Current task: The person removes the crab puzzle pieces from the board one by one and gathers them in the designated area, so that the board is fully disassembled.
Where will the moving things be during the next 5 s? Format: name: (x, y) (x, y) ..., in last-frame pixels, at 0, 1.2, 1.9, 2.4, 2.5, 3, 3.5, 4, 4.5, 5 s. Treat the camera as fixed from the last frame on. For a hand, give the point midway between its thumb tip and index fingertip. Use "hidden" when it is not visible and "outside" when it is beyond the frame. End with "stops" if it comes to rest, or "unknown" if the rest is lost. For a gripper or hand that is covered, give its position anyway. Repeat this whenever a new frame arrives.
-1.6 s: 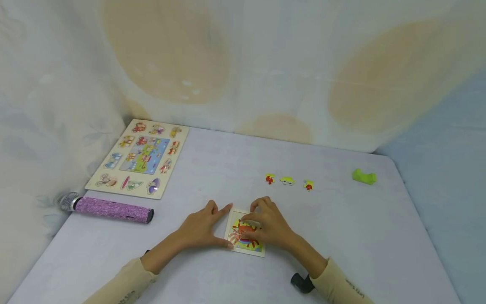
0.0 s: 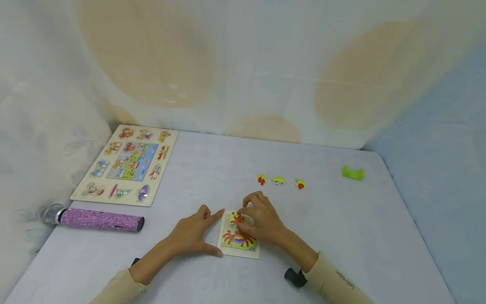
crab puzzle piece with left body and legs: (236, 218) (264, 193) stops
left hand: (224, 232) (226, 231) (235, 223) (235, 224) (235, 224) (242, 226) (241, 229) (240, 229) (236, 222) (225, 232)
right hand: (238, 219) (248, 215) (241, 226) (241, 226) (243, 225) (250, 224) (253, 232) (252, 232) (250, 229) (237, 232)

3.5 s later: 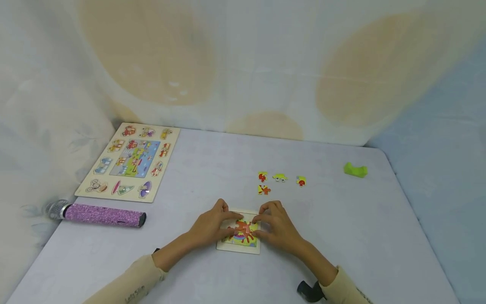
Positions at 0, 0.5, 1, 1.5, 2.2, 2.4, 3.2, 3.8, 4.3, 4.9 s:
orange crab body puzzle piece: (241, 227) (241, 227) (238, 228) (238, 228) (237, 228) (240, 223) (281, 191) stops
left hand: (241, 225) (240, 225) (236, 218) (225, 228) (225, 229) (225, 229) (225, 230) (231, 235) (246, 254) (245, 254)
right hand: (253, 229) (252, 229) (249, 225) (237, 228) (234, 231) (238, 225) (281, 192) (256, 223) (255, 230) (254, 225)

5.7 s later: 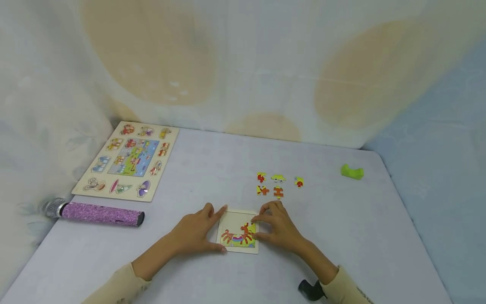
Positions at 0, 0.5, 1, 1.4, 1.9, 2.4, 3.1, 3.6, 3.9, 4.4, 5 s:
crab puzzle piece with right body and legs: (248, 228) (249, 227) (274, 209) (297, 195) stops
right hand: (253, 229) (251, 229) (278, 212) (301, 198) (294, 195) (242, 234) (241, 237) stops

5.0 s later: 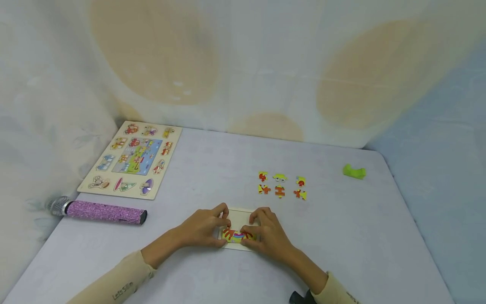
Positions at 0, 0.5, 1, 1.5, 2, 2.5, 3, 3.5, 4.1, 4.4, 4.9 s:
corner puzzle piece with left crab legs: (228, 234) (228, 234) (229, 232) (228, 232) (228, 232) (227, 230) (227, 229) (227, 228) (264, 201) stops
left hand: (228, 236) (228, 235) (229, 233) (227, 235) (228, 234) (226, 226) (225, 226) (225, 227) (225, 227) (229, 227) (239, 233)
right hand: (241, 237) (241, 237) (242, 236) (242, 236) (242, 237) (239, 236) (227, 233) (230, 228) (266, 202) (257, 213) (251, 236)

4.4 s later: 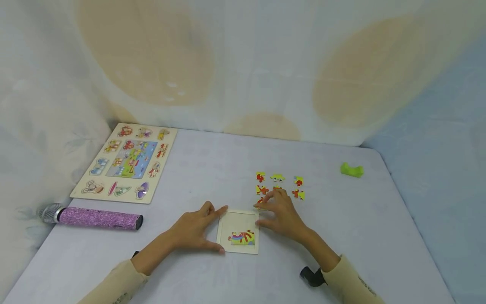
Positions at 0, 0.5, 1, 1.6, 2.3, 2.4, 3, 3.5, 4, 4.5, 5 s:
puzzle piece with rainbow stripes: (236, 237) (237, 237) (236, 236) (236, 235) (236, 235) (236, 235) (231, 234) (231, 234) (231, 233) (272, 213) (280, 205)
left hand: (227, 230) (237, 236) (236, 234) (236, 235) (234, 237) (234, 238) (232, 234) (224, 230) stops
right hand: (256, 215) (250, 238) (249, 238) (249, 237) (248, 236) (248, 236) (248, 236) (235, 236) (235, 234) (274, 213) (278, 208)

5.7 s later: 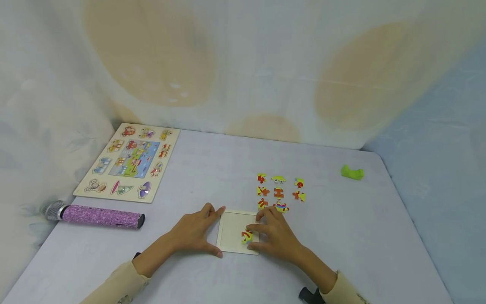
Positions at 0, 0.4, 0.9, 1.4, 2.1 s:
corner puzzle piece with right crab legs: (247, 237) (247, 239) (245, 241) (250, 240) (283, 232)
right hand: (247, 238) (248, 239) (247, 240) (252, 240) (284, 233)

